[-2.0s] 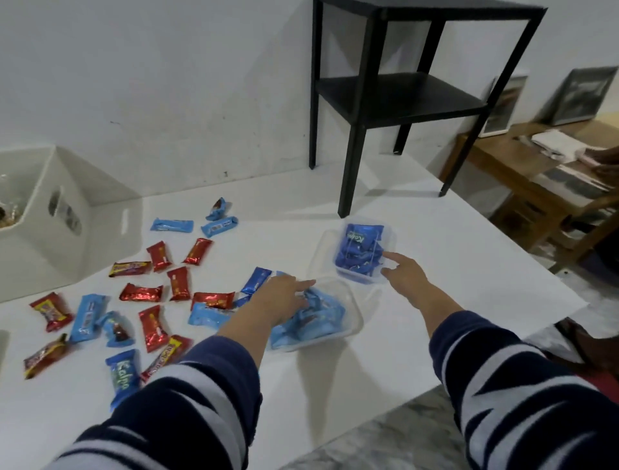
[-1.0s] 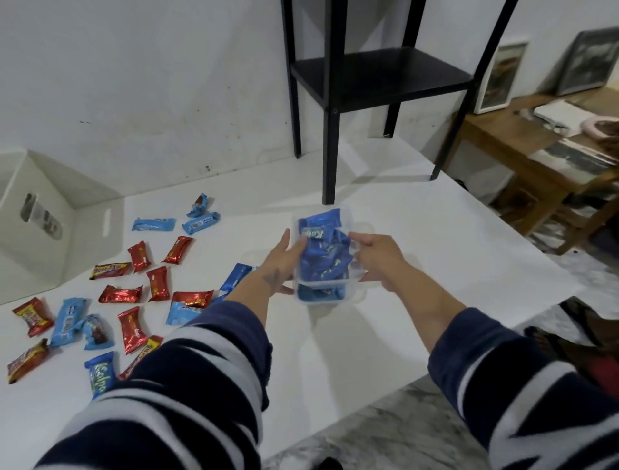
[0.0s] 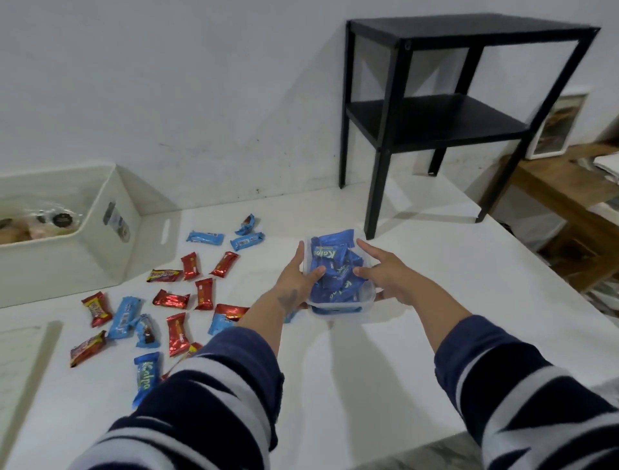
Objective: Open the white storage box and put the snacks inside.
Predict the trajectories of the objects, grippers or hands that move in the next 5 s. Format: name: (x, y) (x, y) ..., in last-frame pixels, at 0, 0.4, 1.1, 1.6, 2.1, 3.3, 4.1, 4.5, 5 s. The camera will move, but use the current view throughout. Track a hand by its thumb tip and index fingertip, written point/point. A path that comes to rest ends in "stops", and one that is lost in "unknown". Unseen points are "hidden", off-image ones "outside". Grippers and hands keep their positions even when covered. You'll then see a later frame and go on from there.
clear tub of dark blue snacks: (336, 269) (196, 216) (9, 196) (64, 232) (79, 230) (77, 221) stops
clear tub of light blue snacks: (337, 308) (199, 260) (12, 234) hidden hidden hidden hidden hidden hidden
handful of mostly blue snack bars: (228, 317) (228, 317) (228, 317) (228, 317) (228, 317) (228, 317) (231, 327) (203, 320) (202, 330)
left hand: (324, 265)/(300, 241) (171, 212)/(151, 188) outside (38, 239)/(37, 224) (53, 242)/(53, 219) (183, 341)/(178, 315) (192, 358)/(148, 317) (183, 341)/(172, 322) (168, 361)/(160, 341)
right hand: (352, 269)/(355, 240) (208, 214)/(214, 179) (13, 193)/(27, 163) (72, 234)/(85, 212) (48, 187)/(55, 170) (244, 328)/(252, 302) (222, 360)/(230, 298) (190, 346)/(187, 302) (200, 333)/(198, 313)

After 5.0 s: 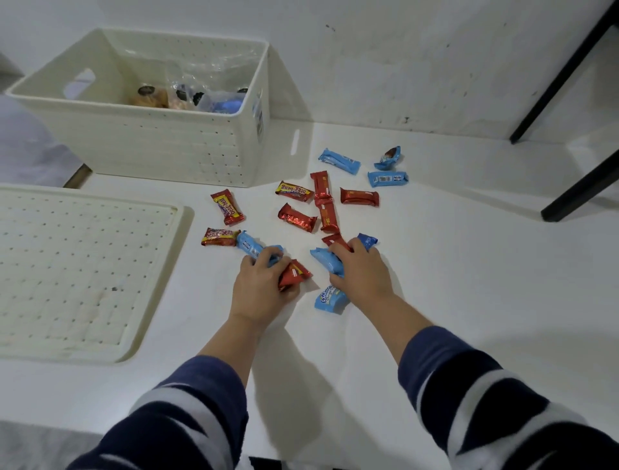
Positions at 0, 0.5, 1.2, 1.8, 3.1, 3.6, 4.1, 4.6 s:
handful of blue and red snack bars: (274, 264) (263, 277) (264, 284) (260, 253) (122, 77) (150, 127) stops
handful of mostly blue snack bars: (339, 266) (343, 280) (343, 290) (354, 263) (137, 75) (162, 122) hidden hidden
left hand: (295, 287)/(287, 262) (293, 287)/(285, 268) (280, 307)/(278, 288) (274, 267)/(269, 251) (110, 68)/(120, 64) (135, 107)/(146, 98) (196, 74)/(210, 66) (270, 119)/(282, 119)
right hand: (332, 269)/(332, 246) (348, 276)/(338, 252) (350, 291)/(339, 264) (363, 265)/(348, 240) (143, 77)/(133, 65) (150, 109)/(153, 94) (208, 69)/(222, 56) (312, 146)/(321, 133)

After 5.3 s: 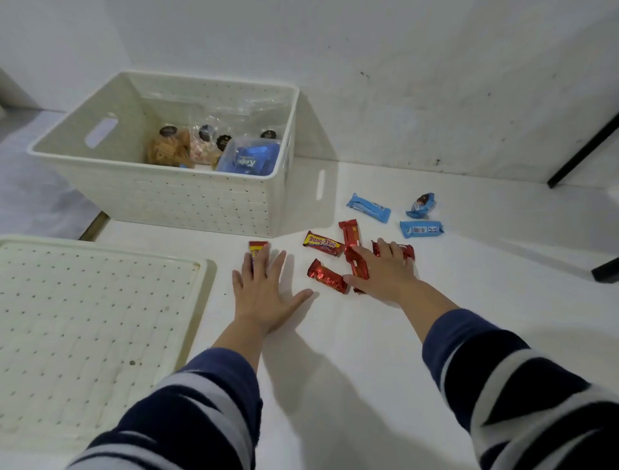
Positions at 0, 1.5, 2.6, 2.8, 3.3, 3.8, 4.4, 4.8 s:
handful of red and yellow snack bars: (271, 262) (327, 246) (318, 271) (316, 284) (311, 274) (233, 133) (117, 104) (134, 166)
handful of red and light blue snack bars: (380, 240) (382, 252) (377, 279) (376, 274) (365, 259) (316, 131) (159, 123) (160, 159)
left hand: (312, 288)/(283, 249) (347, 258)/(342, 246) (322, 282)/(319, 275) (320, 283)/(312, 291) (316, 276)/(309, 279) (252, 133)/(235, 143) (129, 113)/(121, 111) (142, 148)/(144, 125)
right hand: (344, 275)/(356, 241) (359, 265)/(375, 239) (365, 288)/(369, 274) (363, 285)/(369, 273) (353, 271)/(358, 257) (301, 145)/(308, 127) (138, 130)/(160, 122) (153, 150)/(157, 139)

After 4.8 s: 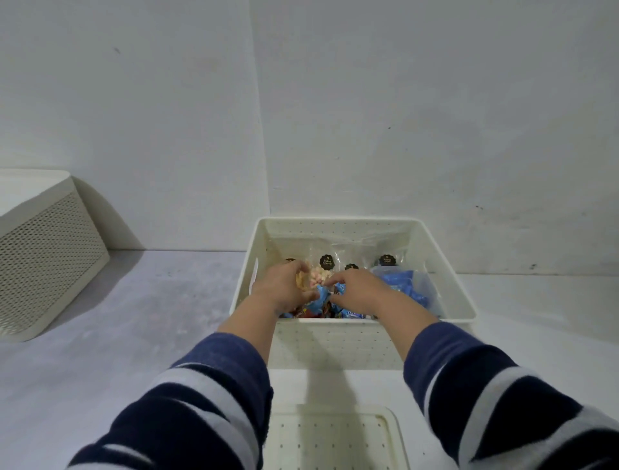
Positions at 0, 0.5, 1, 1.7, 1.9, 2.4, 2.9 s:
white perforated box lid: (319, 444) (319, 444) (284, 437) (299, 367) (307, 322) (337, 255) (333, 271)
left hand: (319, 294)/(308, 270) (290, 368)/(280, 342) outside outside outside/(101, 415) (279, 288)/(237, 259) (289, 268)/(256, 256)
right hand: (331, 296)/(323, 282) (365, 378)/(352, 356) outside outside/(424, 461) outside/(441, 395) (419, 276)/(451, 249) (409, 255)/(426, 241)

